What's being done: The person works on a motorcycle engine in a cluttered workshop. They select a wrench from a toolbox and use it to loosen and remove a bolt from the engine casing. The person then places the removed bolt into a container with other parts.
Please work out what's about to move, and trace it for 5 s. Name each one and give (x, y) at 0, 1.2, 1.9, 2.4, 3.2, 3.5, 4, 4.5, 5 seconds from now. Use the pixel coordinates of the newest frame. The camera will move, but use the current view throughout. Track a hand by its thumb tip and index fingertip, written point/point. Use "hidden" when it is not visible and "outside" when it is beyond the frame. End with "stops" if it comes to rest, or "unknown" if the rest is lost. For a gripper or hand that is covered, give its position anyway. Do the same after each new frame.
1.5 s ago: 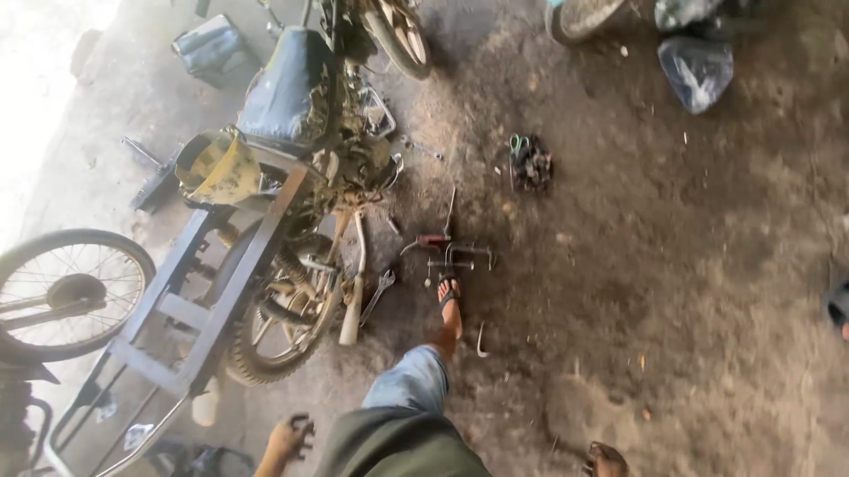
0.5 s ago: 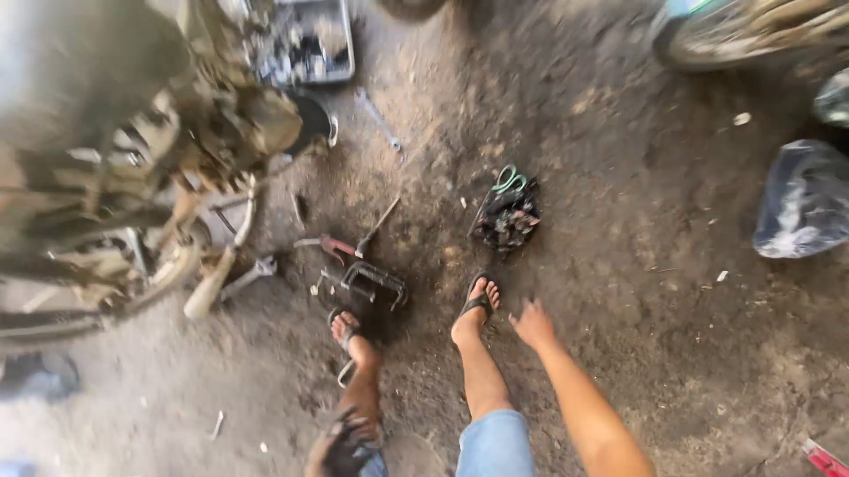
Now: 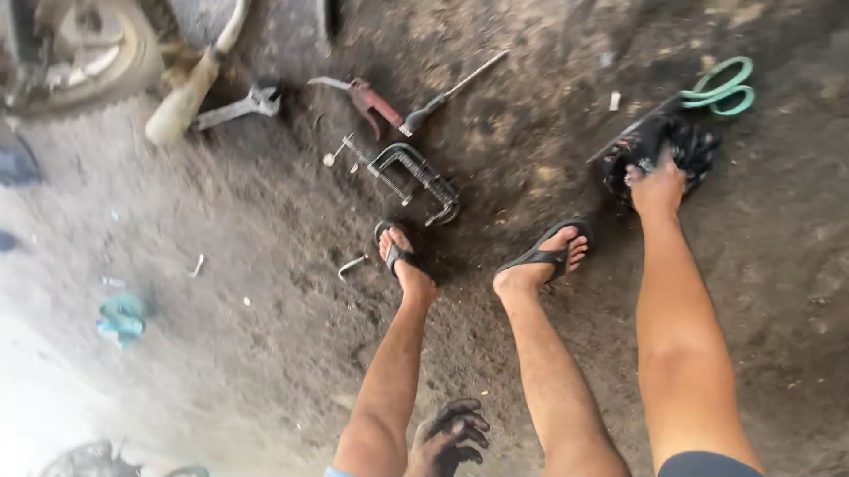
black floral rag: (662, 154) outside outside outside hidden hidden hidden hidden hidden
left hand: (464, 458)/(474, 433) (323, 475)/(374, 460) outside outside unknown
right hand: (622, 172)/(668, 153) outside outside unknown

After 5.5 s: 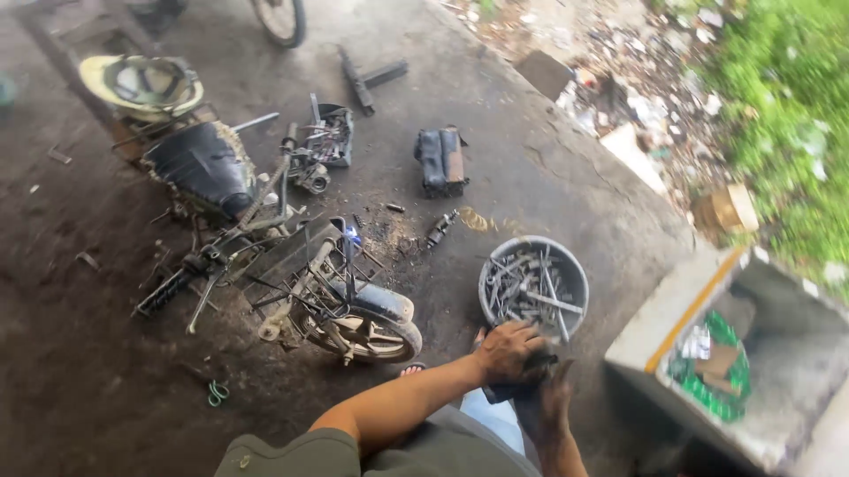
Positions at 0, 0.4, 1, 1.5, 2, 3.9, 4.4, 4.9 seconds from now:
black floral rag: (520, 375) (460, 276) (419, 196) (380, 161) (353, 107) (381, 158) stops
left hand: (547, 377)/(556, 345) (453, 236)/(462, 249) (383, 162)/(391, 164) (335, 116)/(329, 113) (293, 48)/(301, 51) unknown
right hand: (559, 361)/(530, 340) (525, 288)/(502, 280) (418, 172)/(409, 171) (369, 101)/(360, 116) (313, 61)/(311, 69) (377, 178)/(376, 184) (312, 193)/(305, 196) (317, 111)/(321, 112)

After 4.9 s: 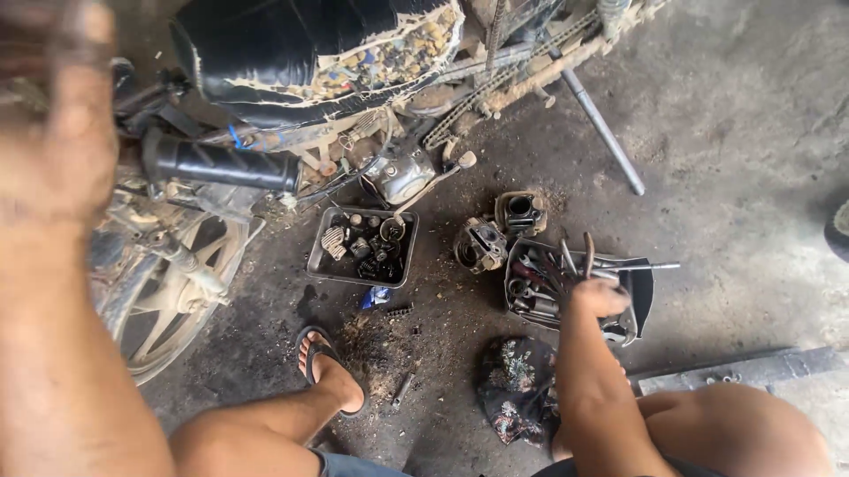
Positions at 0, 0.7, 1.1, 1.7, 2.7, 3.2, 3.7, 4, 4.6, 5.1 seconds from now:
T-handle socket wrench: (629, 268) (631, 267) (565, 243) hidden (474, 162) (470, 163) (462, 160) (460, 156) (467, 156) (502, 161)
left hand: (88, 209)/(73, 167) (419, 384)/(423, 365) (410, 373)/(397, 365) (432, 261)/(431, 257) (412, 193)/(416, 190) (416, 192)/(423, 190) (412, 193)/(417, 189) (414, 191)/(418, 190) (419, 190)/(424, 185) (422, 184)/(423, 181)
right hand: (618, 277)/(619, 284) (608, 261)/(600, 268) (566, 253)/(574, 258) (551, 223)/(553, 223) (503, 124)/(502, 147) (500, 126)/(503, 151) (498, 126)/(500, 146) (498, 125)/(497, 142) (499, 123)/(504, 142) (530, 128)/(535, 146)

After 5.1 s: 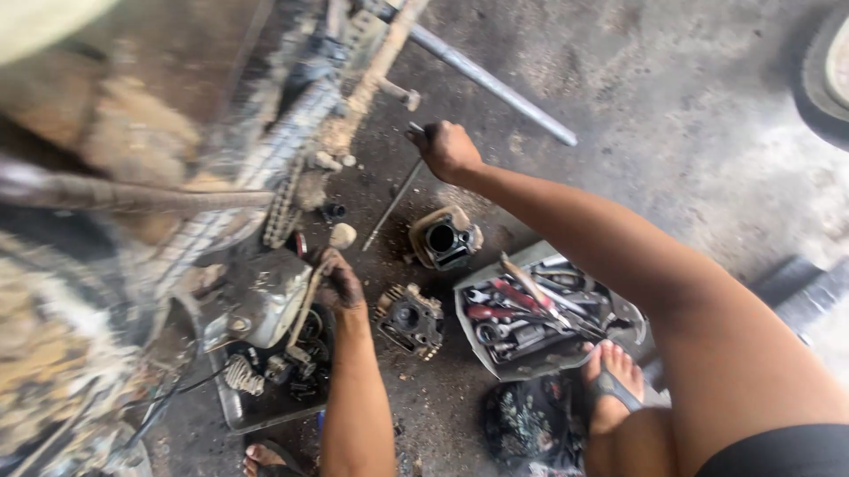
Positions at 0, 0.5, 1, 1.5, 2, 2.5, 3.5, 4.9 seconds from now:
T-handle socket wrench: (394, 203) (480, 231) (583, 249) (603, 257) (595, 283) (597, 285) (592, 306) (592, 306)
small silver wrench: hidden hidden hidden hidden (505, 311) (504, 317) (467, 277) hidden
left hand: (308, 269)/(308, 263) (311, 269)/(314, 261) (472, 294)/(469, 293) (491, 312)/(487, 308) (490, 326)/(482, 306) (483, 329)/(486, 325) (457, 279)/(458, 271) (516, 323)/(509, 317)
right hand: (407, 132)/(426, 148) (447, 162)/(479, 177) (546, 197)/(580, 202) (576, 194)/(603, 205) (583, 230)/(593, 227) (589, 234)/(602, 230) (480, 282)/(466, 278) (549, 330)/(528, 299)

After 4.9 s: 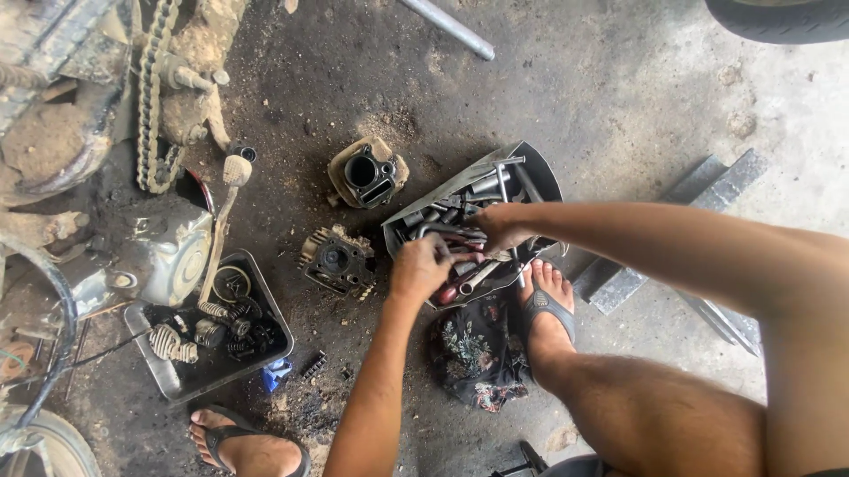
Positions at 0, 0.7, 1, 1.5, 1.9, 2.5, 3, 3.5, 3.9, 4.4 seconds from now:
T-handle socket wrench: (507, 212) (505, 218) (509, 230) (433, 209) stops
small metal socket: hidden hidden hidden (444, 257) (324, 240) (273, 283) hidden hidden hidden hidden
left hand: (451, 257)/(444, 252) (452, 281)/(447, 256) (457, 278)/(447, 260) (457, 267)/(446, 248) (337, 230)/(338, 232) (248, 278)/(261, 278) (223, 229)/(225, 220) (229, 233)/(233, 225) (227, 229)/(233, 221) (225, 242)/(228, 235)
right hand: (483, 260)/(463, 233) (503, 165)/(506, 171) (519, 186)/(512, 182) (451, 204)/(426, 182) (341, 207)/(326, 190) (270, 212)/(260, 207) (253, 228)/(246, 228) (258, 228)/(256, 233) (264, 229)/(254, 231) (296, 203)/(306, 199)

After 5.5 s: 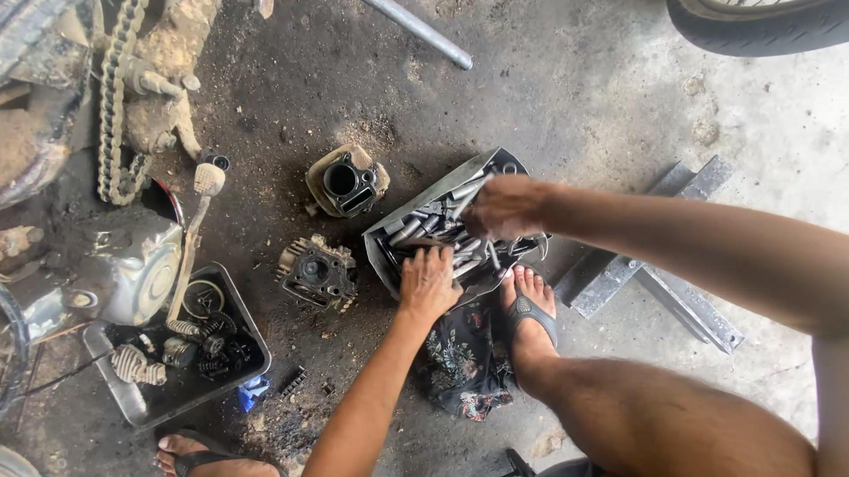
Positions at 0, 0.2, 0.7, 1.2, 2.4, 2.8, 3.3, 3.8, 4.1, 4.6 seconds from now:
T-handle socket wrench: (491, 246) (464, 179) (469, 201) hidden hidden hidden hidden hidden hidden hidden
left hand: (455, 289)/(442, 248) (445, 274)/(436, 252) (448, 289)/(438, 241) (422, 252)/(414, 227) outside outside outside outside outside outside
right hand: (474, 217)/(492, 214) (484, 141)/(491, 128) (488, 198)/(495, 193) (465, 260)/(445, 227) unknown

